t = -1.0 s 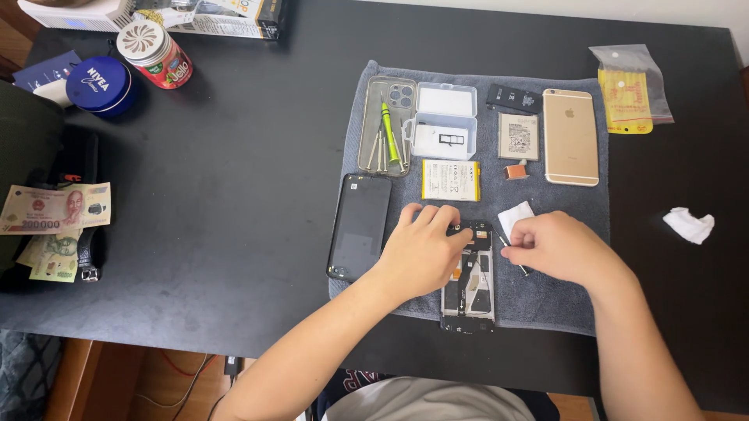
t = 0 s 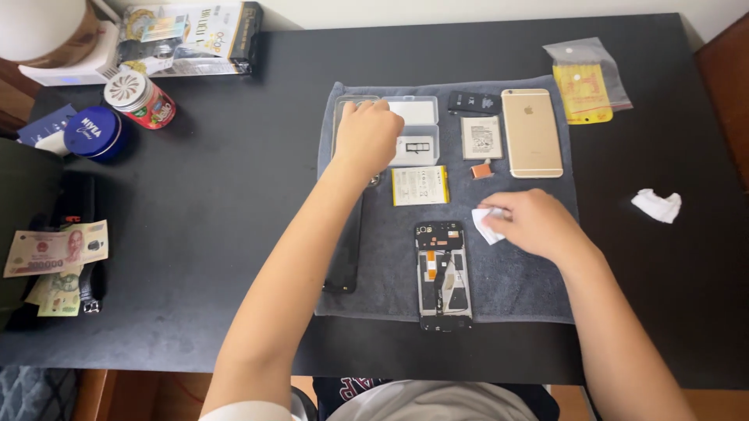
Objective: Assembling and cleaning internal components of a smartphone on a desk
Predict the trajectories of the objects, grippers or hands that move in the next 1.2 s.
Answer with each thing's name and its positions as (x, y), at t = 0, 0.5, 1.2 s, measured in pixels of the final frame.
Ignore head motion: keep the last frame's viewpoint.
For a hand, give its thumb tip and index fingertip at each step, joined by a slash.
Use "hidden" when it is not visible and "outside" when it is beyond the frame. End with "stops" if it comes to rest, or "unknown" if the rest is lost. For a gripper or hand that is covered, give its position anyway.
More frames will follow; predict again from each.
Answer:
folded white square wipe: (489, 225) (510, 205) (515, 206)
left hand: (384, 137)/(391, 140) (376, 135)/(386, 146) (400, 130)/(405, 143)
right hand: (490, 220)/(482, 208) (529, 203)/(530, 204) (547, 178)/(557, 160)

